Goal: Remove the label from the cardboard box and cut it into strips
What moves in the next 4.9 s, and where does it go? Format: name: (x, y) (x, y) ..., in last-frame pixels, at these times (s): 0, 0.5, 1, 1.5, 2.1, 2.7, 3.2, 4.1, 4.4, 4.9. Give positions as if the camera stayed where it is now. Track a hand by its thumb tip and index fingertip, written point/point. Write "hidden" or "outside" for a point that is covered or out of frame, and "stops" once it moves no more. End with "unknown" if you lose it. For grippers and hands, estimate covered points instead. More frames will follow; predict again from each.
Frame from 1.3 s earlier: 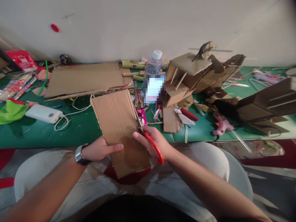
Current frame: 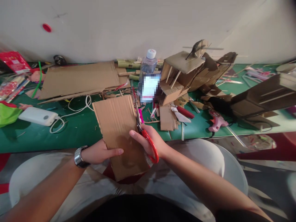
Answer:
red and yellow handled scissors: (143, 134) (142, 133) (142, 133) (144, 131) (146, 131) (144, 130) (146, 129) stops
rectangular cardboard piece: (121, 136) (120, 135) (121, 138) (124, 140) (124, 142) (123, 142) (125, 144) (125, 147) (126, 147) (127, 145)
left hand: (123, 150)/(130, 139) (122, 148)/(128, 137) (123, 150)/(128, 137) (126, 155)/(132, 142) (125, 155)/(132, 144) (126, 155)/(132, 142) (128, 160)/(136, 149) (125, 160)/(133, 149) (128, 160)/(135, 152) (131, 161)/(137, 150)
right hand: (127, 133)/(140, 138) (126, 137)/(135, 137) (125, 133)/(139, 139) (129, 130)/(141, 136) (130, 131)/(135, 133) (128, 129)/(142, 135) (130, 128)/(143, 134) (131, 128)/(139, 133) (131, 126)/(144, 134) (130, 129)/(144, 135)

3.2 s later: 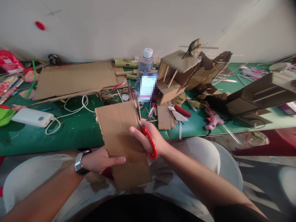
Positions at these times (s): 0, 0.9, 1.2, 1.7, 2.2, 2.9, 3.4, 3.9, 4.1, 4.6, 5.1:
red and yellow handled scissors: (144, 129) (144, 129) (144, 128) (145, 128) (148, 127) (143, 129) (134, 143) (130, 149) (131, 144) (142, 132) (155, 121)
rectangular cardboard piece: (123, 144) (123, 147) (123, 147) (124, 145) (124, 148) (107, 126) (98, 142) (40, 134) outside (69, 138) (92, 138)
left hand: (126, 160)/(134, 148) (123, 160)/(131, 148) (126, 160)/(133, 151) (129, 161)/(135, 150) (123, 165)/(134, 153) (104, 126)/(104, 119) (56, 120)/(93, 110) unknown
right hand: (128, 128)/(141, 134) (128, 128)/(137, 133) (128, 126)/(141, 133) (128, 129)/(141, 134) (131, 124)/(145, 131) (129, 134)/(136, 135) (123, 157)/(136, 154) (119, 154)/(123, 155) (120, 145)/(124, 144) (129, 125)/(136, 119) (145, 120)/(153, 114)

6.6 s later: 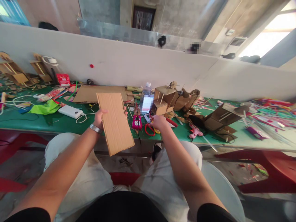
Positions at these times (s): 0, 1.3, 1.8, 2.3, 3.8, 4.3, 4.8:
rectangular cardboard piece: hidden (113, 124) (116, 124) (117, 124) (107, 103) (101, 107) (97, 103)
rectangular cardboard piece: hidden (123, 123) (125, 122) (125, 121) (141, 110) stops
right hand: (149, 123)/(151, 121) (122, 137)/(124, 136) (116, 150)/(117, 141) (116, 147)/(116, 140) (137, 121)/(137, 120) stops

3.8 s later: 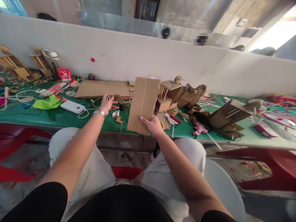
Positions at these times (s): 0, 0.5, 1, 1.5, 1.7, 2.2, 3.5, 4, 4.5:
rectangular cardboard piece: (109, 99) (103, 102) (99, 99) (109, 94) (120, 98) (124, 103) hidden (110, 97) hidden
rectangular cardboard piece: (144, 105) (141, 107) (142, 106) (142, 104) (142, 103) (142, 106) (133, 113) (129, 112) (130, 117)
left hand: (114, 97)/(109, 94) (110, 104)/(104, 101) (107, 99)/(102, 100) (111, 101)/(103, 92) (120, 108)/(118, 100) (123, 113)/(126, 103) unknown
right hand: (140, 117)/(140, 116) (139, 118)/(139, 117) (140, 118)/(141, 116) (140, 116)/(139, 115) (139, 117)/(138, 116) (137, 120)/(137, 118) (140, 122)/(142, 109) (136, 126)/(134, 114) (140, 116)/(139, 116)

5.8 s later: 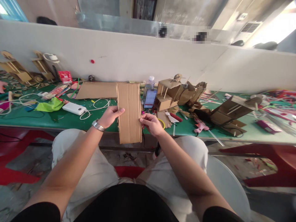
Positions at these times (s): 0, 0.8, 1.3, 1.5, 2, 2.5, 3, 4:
red and yellow handled scissors: (160, 122) (154, 123) (153, 121) (155, 120) (139, 124) (135, 129) (136, 129) (139, 127)
rectangular cardboard piece: (129, 113) (126, 113) (120, 108) (118, 104) (115, 100) (116, 101) (117, 104) (122, 106)
left hand: (125, 110)/(125, 114) (118, 105)/(123, 104) (120, 106)/(114, 92) (116, 102)/(113, 95) (109, 97)/(108, 95) (113, 99)/(109, 95) (115, 101)/(110, 98) (120, 104)/(115, 99)
right hand: (139, 119)/(141, 120) (152, 122)/(154, 117) (152, 122)/(154, 116) (153, 121)/(155, 116) (139, 125)/(133, 118) (135, 127)/(131, 126) (133, 126)/(133, 129) (135, 124)/(136, 126)

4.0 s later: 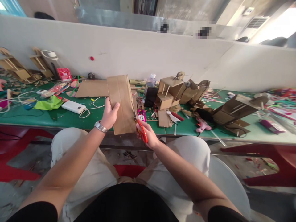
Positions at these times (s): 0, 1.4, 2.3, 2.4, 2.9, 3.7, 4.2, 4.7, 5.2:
red and yellow handled scissors: (140, 126) (143, 125) (147, 126) (147, 126) (147, 124) (148, 125) (155, 118) hidden hidden
rectangular cardboard piece: (122, 105) (125, 107) (132, 112) (133, 113) (133, 114) (135, 115) (132, 114) (134, 114) (117, 100)
left hand: (119, 102)/(115, 98) (124, 106)/(119, 101) unknown
right hand: (135, 123)/(136, 125) (135, 121)/(143, 129) (136, 119)/(141, 125) (136, 119)/(143, 126) (136, 119)/(140, 123) (137, 117)/(145, 125) (148, 109)/(149, 117) (128, 127)/(128, 118) (149, 107)/(151, 109)

